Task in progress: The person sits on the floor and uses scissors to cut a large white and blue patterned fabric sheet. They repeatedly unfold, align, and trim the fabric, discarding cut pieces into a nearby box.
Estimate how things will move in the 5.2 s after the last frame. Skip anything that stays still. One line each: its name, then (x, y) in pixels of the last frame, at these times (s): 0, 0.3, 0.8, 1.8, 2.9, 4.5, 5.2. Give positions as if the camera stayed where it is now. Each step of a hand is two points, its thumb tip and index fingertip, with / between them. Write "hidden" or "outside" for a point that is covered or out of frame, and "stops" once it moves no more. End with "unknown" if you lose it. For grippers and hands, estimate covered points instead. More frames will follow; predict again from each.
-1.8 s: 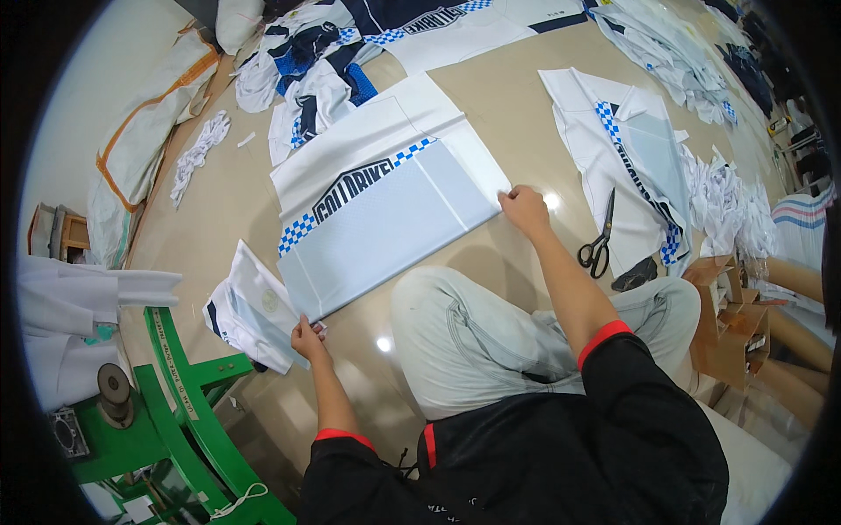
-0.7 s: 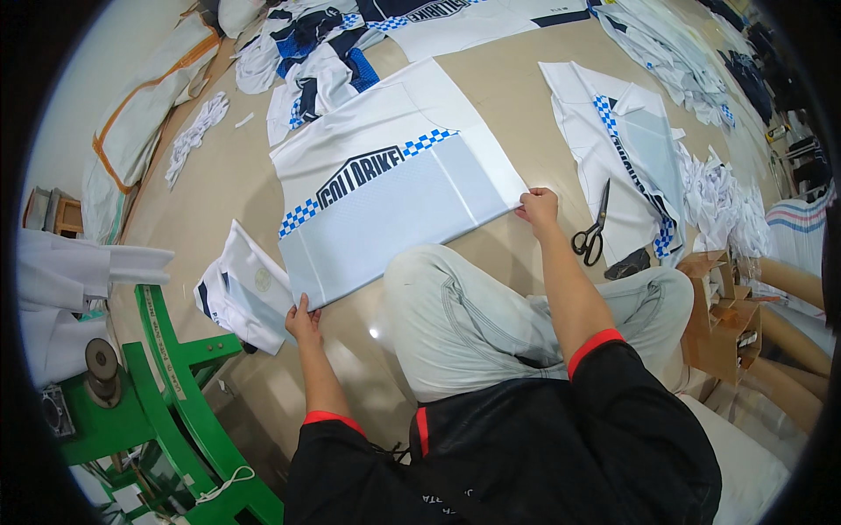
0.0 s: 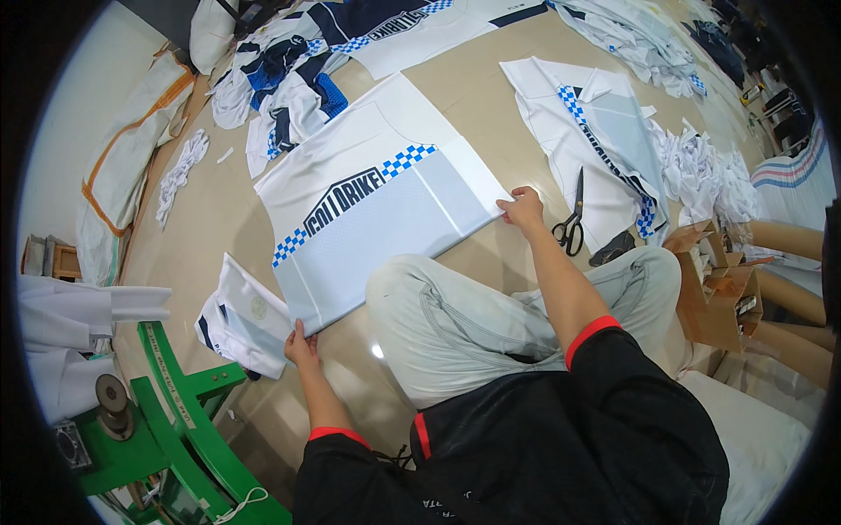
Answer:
black tailor's scissors: (576, 218) (577, 203) (575, 218) (455, 257) (451, 253) (435, 251) (401, 231)
left hand: (300, 321)/(296, 327) (303, 327)/(297, 331) (314, 315)/(289, 323) (370, 300)/(341, 288) unknown
right hand: (501, 202)/(515, 194) (554, 221)/(567, 211) (559, 221)/(560, 226) (521, 253)/(522, 248) (519, 249)/(521, 244) (512, 247)/(516, 239) (495, 228)/(502, 224)

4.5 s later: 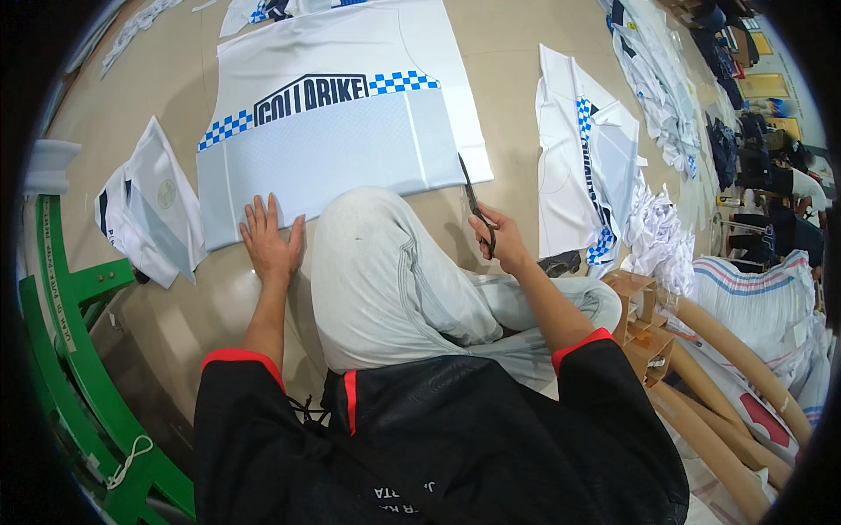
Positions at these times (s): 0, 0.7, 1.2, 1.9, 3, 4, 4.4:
white and blue COLLABIKE fabric panel: hidden (331, 118) hidden hidden (319, 120) (297, 137) (288, 146)
black tailor's scissors: (474, 206) (469, 180) (465, 165) (460, 131) (470, 141) (450, 149) (450, 151)
right hand: (473, 215)/(473, 207) (466, 189)/(467, 187) (460, 172)/(464, 170) (455, 140)/(462, 146) (469, 150)/(471, 147) (455, 168)/(455, 150) (455, 172)/(457, 154)

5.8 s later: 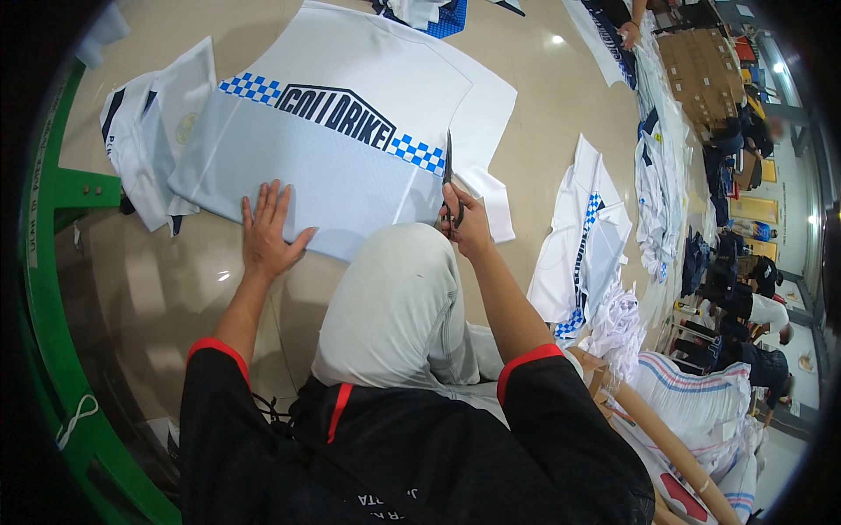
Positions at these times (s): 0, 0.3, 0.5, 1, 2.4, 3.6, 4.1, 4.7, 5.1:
white and blue COLLABIKE fabric panel: (331, 136) (330, 136) (332, 136) hidden hidden (418, 126) (325, 143) (329, 145) (331, 146)
black tailor's scissors: (448, 180) (444, 174) (446, 162) (444, 145) (455, 118) (501, 245) (472, 254) (486, 239) (487, 243)
right hand: (445, 187)/(444, 189) (445, 176)/(437, 184) (443, 163)/(436, 171) (443, 140)/(433, 153) (459, 102)/(447, 122) (497, 243)/(493, 245) (472, 266)/(468, 255) (486, 252)/(484, 243) (485, 259)/(485, 249)

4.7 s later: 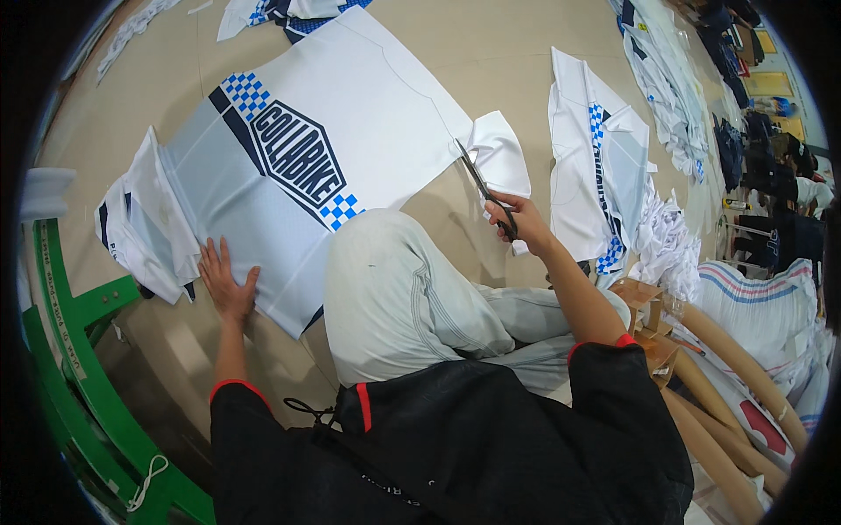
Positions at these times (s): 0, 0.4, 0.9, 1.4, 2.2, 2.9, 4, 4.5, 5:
white and blue COLLABIKE fabric panel: (297, 161) (300, 161) (303, 161) (314, 163) (316, 164) hidden hidden hidden (314, 163)
black tailor's scissors: (486, 192) (489, 196) (501, 215) (514, 243) (496, 230) (497, 236) (492, 228) (492, 232) (484, 228)
right hand: (487, 206)/(487, 197) (490, 214)/(492, 202) (498, 230)/(503, 221) (528, 231)/(517, 249) (496, 245)/(496, 233) (496, 254)/(498, 241) (489, 242)/(491, 233) (487, 249)/(491, 236) (481, 237)/(477, 241)

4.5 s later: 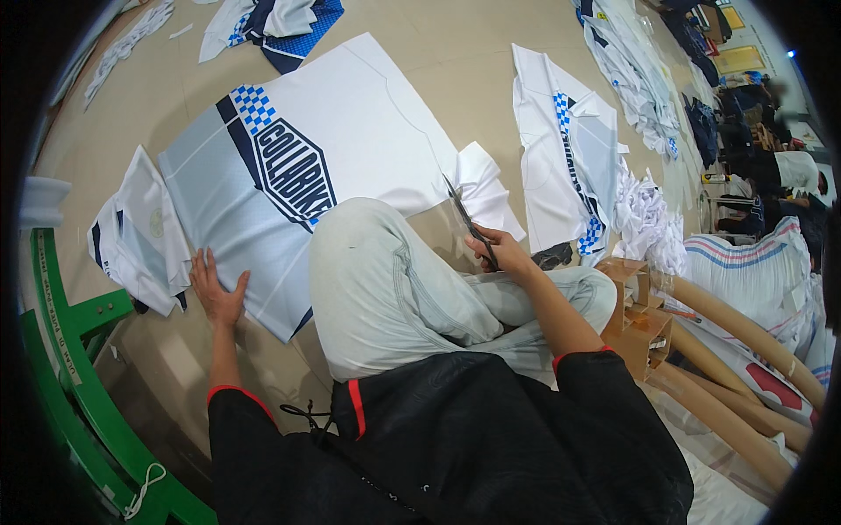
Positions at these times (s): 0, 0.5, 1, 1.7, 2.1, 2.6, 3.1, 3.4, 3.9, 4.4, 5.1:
black tailor's scissors: (470, 224) (462, 221) (461, 218) (463, 218) (464, 220) (461, 203) (458, 191) (455, 191) (452, 170) (451, 177) (459, 187)
right hand: (467, 240)/(470, 229) (459, 229)/(457, 235) (461, 222)/(462, 238) (460, 227)/(463, 238) (460, 232)/(463, 235) (454, 214)/(459, 211) (455, 199)/(457, 207) (450, 200)/(454, 203) (444, 177)/(449, 183) (440, 187)/(450, 183) (465, 202)/(462, 187)

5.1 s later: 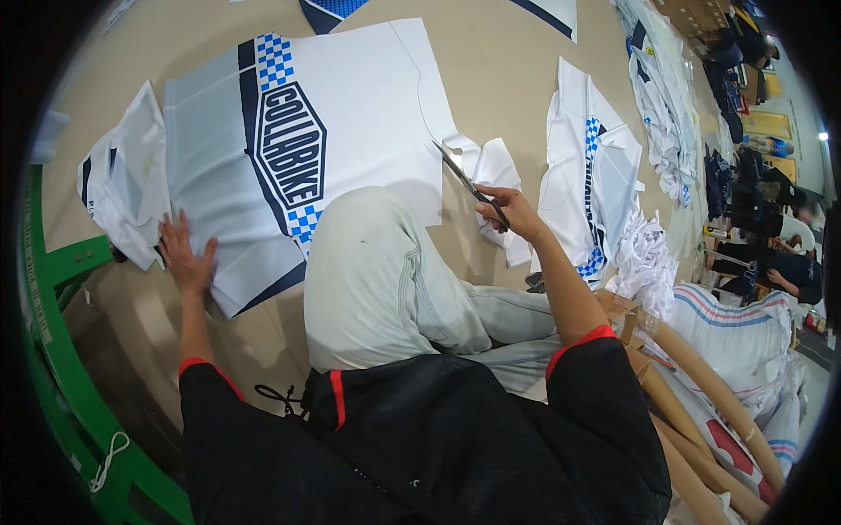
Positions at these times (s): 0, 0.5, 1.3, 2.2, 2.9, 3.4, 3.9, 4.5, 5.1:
black tailor's scissors: (473, 189) (475, 175) (464, 178) (441, 145) (430, 128) (422, 121) (418, 116) (425, 115) (446, 104)
right hand: (477, 207)/(475, 189) (482, 197)/(480, 179) (461, 193)/(466, 181) (435, 155)/(443, 156) (422, 130)/(431, 136) (411, 115)/(420, 125) (407, 106)/(412, 121) (413, 111)/(422, 122) (445, 104)/(447, 113)

